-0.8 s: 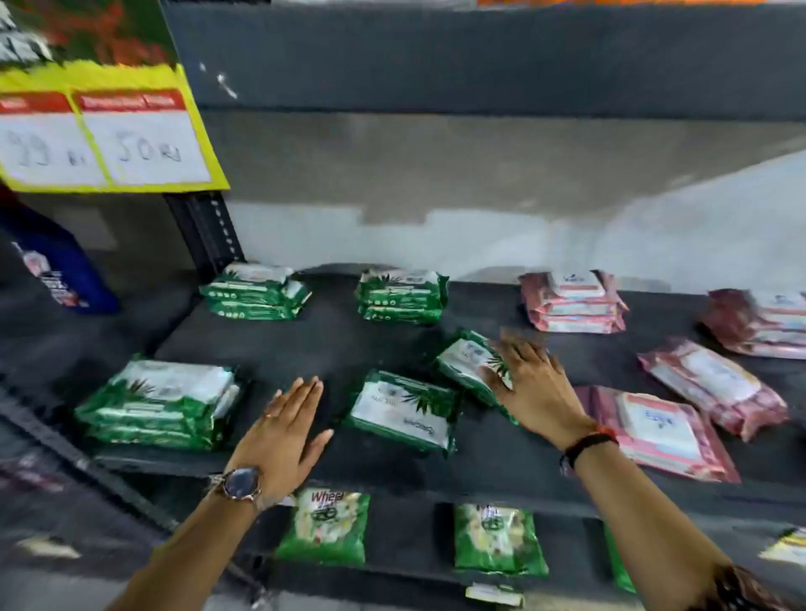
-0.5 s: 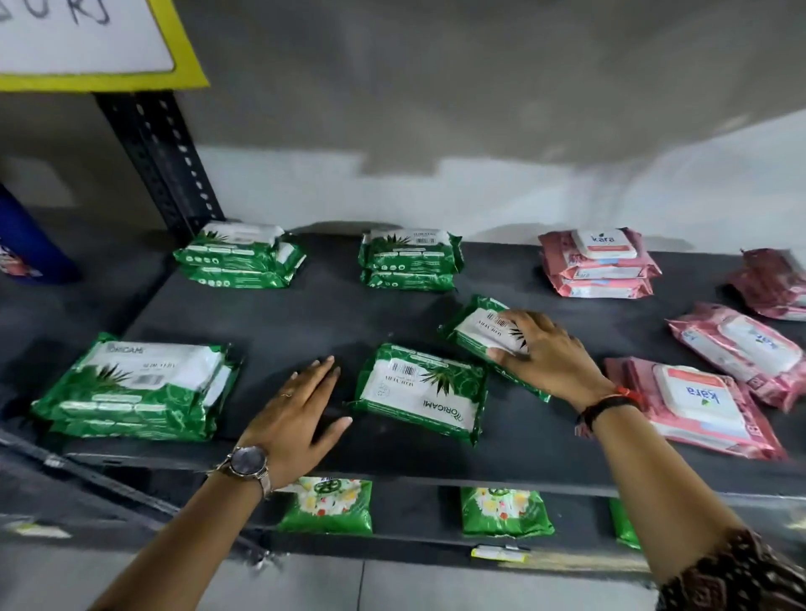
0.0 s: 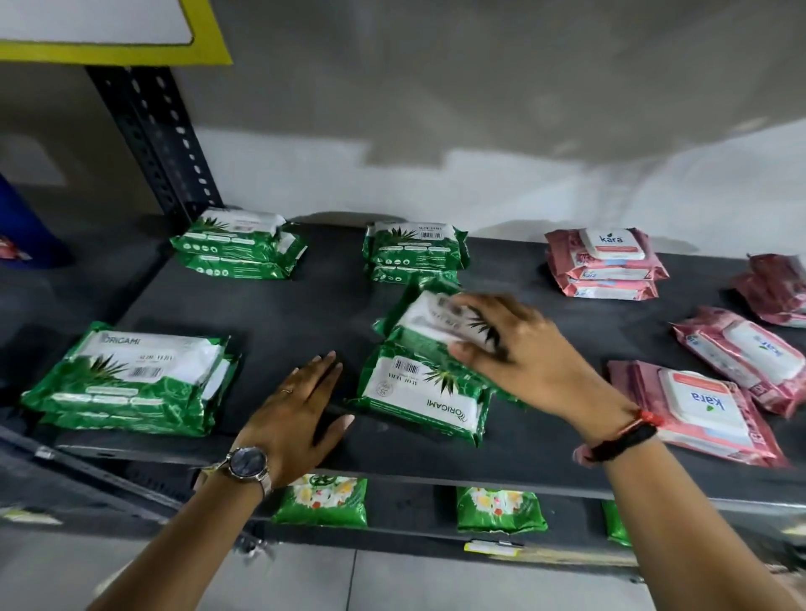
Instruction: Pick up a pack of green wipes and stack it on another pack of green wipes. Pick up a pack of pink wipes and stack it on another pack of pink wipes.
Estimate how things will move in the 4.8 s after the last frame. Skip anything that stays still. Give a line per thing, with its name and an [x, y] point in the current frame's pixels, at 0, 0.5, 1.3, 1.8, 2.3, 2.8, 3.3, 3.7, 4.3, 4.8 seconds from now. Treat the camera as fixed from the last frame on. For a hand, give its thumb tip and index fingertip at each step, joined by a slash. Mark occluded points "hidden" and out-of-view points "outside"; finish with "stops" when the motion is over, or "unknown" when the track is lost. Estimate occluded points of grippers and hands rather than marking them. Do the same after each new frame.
green Origami wipes pack: [451, 334] [423, 375] [431, 378] [434, 368] [426, 366] [422, 371] [430, 369] stops
pink Kara wipes pack: [748, 358] [748, 358] [748, 358] [748, 358] [748, 358] [748, 358] [756, 359] [733, 359] [685, 386] [687, 389]
pink Kara wipes pack: [695, 412] [695, 412] [695, 412] [695, 412] [695, 412] [695, 412] [695, 412] [695, 412] [695, 412] [699, 430]
left hand: [351, 421]/[340, 353] [359, 398]/[322, 345] [417, 354]/[411, 348] [423, 360]/[387, 338] [388, 343]/[390, 347] [377, 332]/[350, 319] [586, 382]/[559, 341] [573, 407]/[532, 390] [593, 403]/[543, 383] [722, 368]/[588, 351]
right hand: [446, 349]/[448, 299] [436, 339]/[429, 313] [442, 319]/[436, 321] [456, 315]/[462, 344] [471, 332]/[461, 342] [478, 342]/[480, 343] [720, 332]/[732, 311] [738, 362]/[753, 323] [720, 425]/[687, 344] [747, 353]/[702, 365]

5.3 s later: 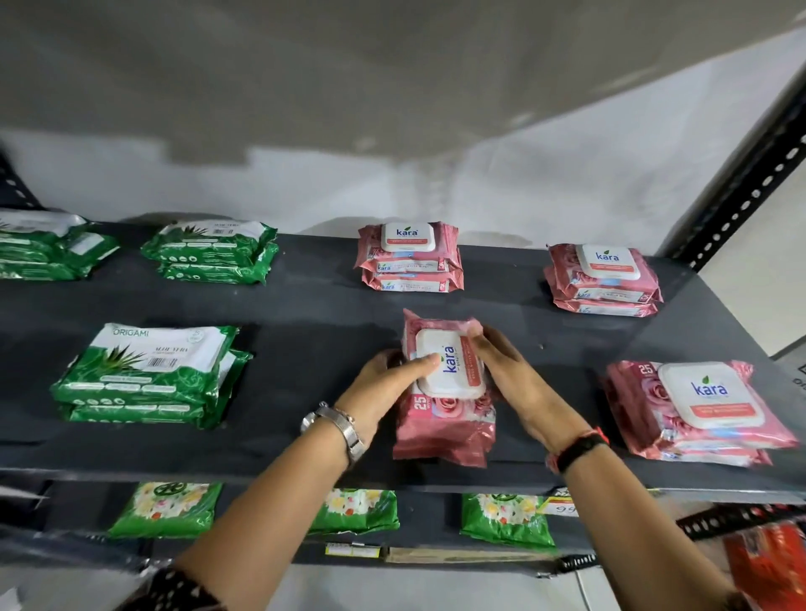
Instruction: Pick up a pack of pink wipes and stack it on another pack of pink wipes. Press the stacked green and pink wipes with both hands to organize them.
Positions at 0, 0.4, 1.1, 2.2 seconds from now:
pink Kara wipes pack: [446, 380] [436, 378] [425, 377] [421, 379]
pink Kara wipes pack: [443, 413] [430, 409] [424, 419] [414, 416]
left hand: [449, 359]/[433, 358] [402, 356]/[372, 353] [397, 362]/[389, 368] [175, 342]/[192, 296]
right hand: [464, 331]/[456, 326] [476, 312]/[467, 312] [474, 358]/[464, 352] [379, 344]/[392, 314]

